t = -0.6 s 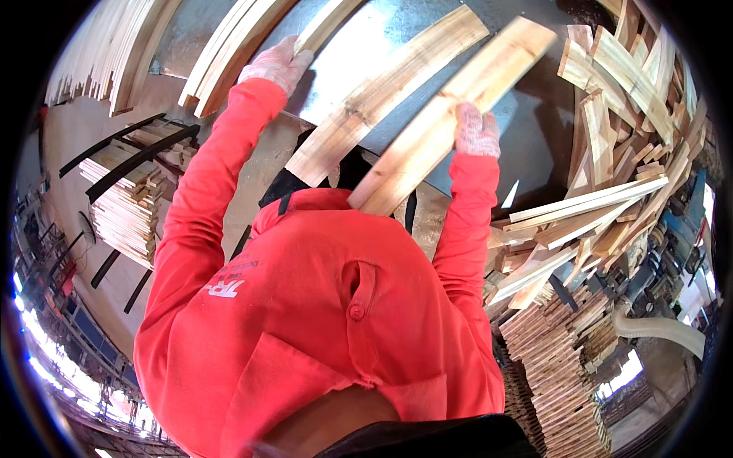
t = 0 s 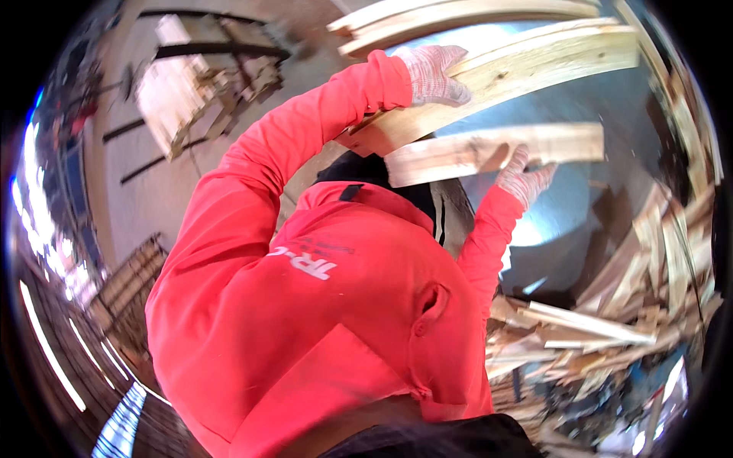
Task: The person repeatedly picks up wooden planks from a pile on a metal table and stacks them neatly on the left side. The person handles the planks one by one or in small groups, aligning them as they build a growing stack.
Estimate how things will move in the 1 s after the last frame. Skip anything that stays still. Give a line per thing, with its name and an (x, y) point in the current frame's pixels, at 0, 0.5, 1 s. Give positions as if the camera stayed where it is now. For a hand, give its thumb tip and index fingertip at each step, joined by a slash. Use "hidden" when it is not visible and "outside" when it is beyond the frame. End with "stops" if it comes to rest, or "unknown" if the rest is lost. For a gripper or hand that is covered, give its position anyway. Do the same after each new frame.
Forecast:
pale narrow wooden plank: (487, 53) (127, 124) hidden
yellowish wooden plank: (495, 82) (138, 115) hidden
left hand: (460, 93)/(452, 50) (142, 106)/(132, 117) (196, 69)/(194, 76)
right hand: (516, 140)/(553, 160) (471, 132)/(515, 161) (479, 171)/(507, 150)

